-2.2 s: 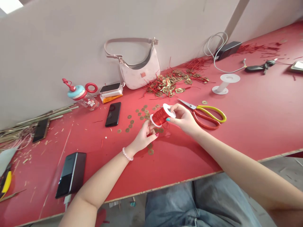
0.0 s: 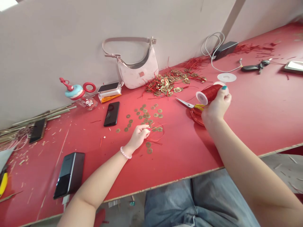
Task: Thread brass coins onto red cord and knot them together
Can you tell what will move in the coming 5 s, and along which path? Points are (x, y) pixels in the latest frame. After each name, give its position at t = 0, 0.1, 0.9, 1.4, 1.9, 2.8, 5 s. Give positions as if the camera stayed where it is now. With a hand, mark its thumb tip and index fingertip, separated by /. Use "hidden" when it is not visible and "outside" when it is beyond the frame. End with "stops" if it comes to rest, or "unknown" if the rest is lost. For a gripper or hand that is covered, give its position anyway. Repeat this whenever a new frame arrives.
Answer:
spool of red cord: (211, 94) (210, 94) (163, 118) (151, 123) (156, 118) (179, 104) (216, 93)
length of red cord: (156, 130) (157, 130) (157, 134) (157, 133) (157, 132) (160, 131) (147, 124)
left hand: (148, 131)/(143, 134) (148, 131)/(143, 134) (158, 132)/(160, 125) (157, 134)/(156, 127) (157, 132)/(156, 118) (150, 127)/(153, 119) (131, 120)/(129, 126)
right hand: (224, 87)/(219, 91) (220, 87)/(222, 90) (172, 115)/(172, 114) (156, 129)/(165, 123) (159, 124)/(166, 122) (188, 98)/(188, 98) (223, 89)/(237, 84)

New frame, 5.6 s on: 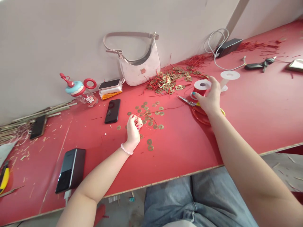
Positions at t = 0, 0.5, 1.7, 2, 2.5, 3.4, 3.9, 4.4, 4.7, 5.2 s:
length of red cord: (150, 119) (156, 117) (169, 113) (168, 111) (159, 111) (166, 112) (155, 117) (157, 118) (165, 113) (148, 122)
left hand: (137, 117)/(134, 124) (145, 120)/(150, 120) (144, 124)/(151, 122) (145, 122)/(152, 120) (147, 121)/(151, 125) (147, 122)/(152, 125) (149, 124)/(156, 122) (152, 123)/(154, 126) (145, 118)/(149, 122) (97, 100)/(99, 89)
right hand: (194, 95)/(207, 78) (172, 110)/(169, 105) (205, 88)/(205, 90) (186, 95)/(182, 97) (171, 112)/(167, 112) (183, 99)/(182, 97) (163, 122)/(161, 125) (163, 121)/(162, 123) (184, 95)/(182, 97) (203, 88)/(201, 89)

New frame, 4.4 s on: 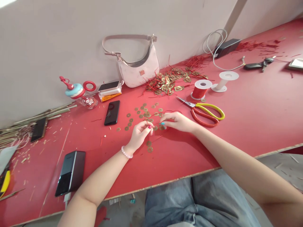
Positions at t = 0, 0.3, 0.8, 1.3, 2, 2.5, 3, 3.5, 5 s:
length of red cord: (156, 120) (164, 115) (146, 124) (143, 123) (152, 116) (137, 98) (128, 104) (116, 116) (89, 126)
left hand: (151, 125)/(153, 127) (144, 120)/(148, 124) (96, 103)/(97, 92) (113, 115)/(121, 114) (127, 120)/(134, 110) (78, 105)/(69, 95) (59, 108)/(50, 98) (60, 108)/(51, 100) unknown
right hand: (162, 123)/(161, 125) (183, 97)/(180, 99) (202, 89)/(200, 90) (173, 108)/(173, 113) (176, 108)/(177, 111) (188, 95)/(187, 96) (174, 106)/(173, 104) (165, 118)/(160, 115) (159, 115)/(158, 115)

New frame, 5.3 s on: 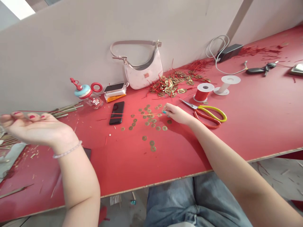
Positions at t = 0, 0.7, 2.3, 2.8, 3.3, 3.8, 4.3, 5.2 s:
red and yellow scissors: (203, 113) (203, 113) (203, 113) (203, 113) (203, 113) (203, 113) (205, 112) (219, 158)
length of red cord: (107, 115) (122, 117) (136, 113) (133, 114) (135, 116) (133, 117) (136, 118) (138, 120)
left hand: (14, 119)/(19, 115) (61, 115)/(54, 113) (101, 112)/(100, 112) (153, 120)/(156, 113) (153, 121)/(156, 124) (154, 124)/(156, 128) stops
right hand: (166, 113)/(167, 113) (174, 118)/(175, 120) (177, 100)/(176, 101) (159, 115)/(155, 117) (158, 119)/(154, 119) (165, 113)/(158, 111) (203, 113)/(203, 108) (217, 152)/(210, 154)

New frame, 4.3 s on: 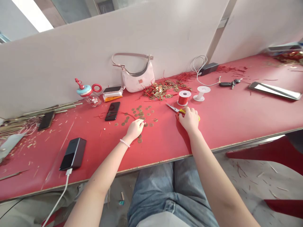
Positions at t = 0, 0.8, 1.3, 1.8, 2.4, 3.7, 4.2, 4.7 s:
red and yellow scissors: (182, 113) (181, 140) (168, 141) (168, 141) (167, 141) (178, 111) stops
left hand: (143, 122)/(145, 125) (142, 122)/(144, 125) (143, 123)/(145, 127) (144, 125)/(145, 129) (145, 124)/(144, 130) (135, 118)/(137, 122) (133, 116)/(135, 121) (136, 118)/(138, 122)
right hand: (182, 114)/(183, 110) (181, 137)/(179, 142) (169, 134)/(169, 147) unknown

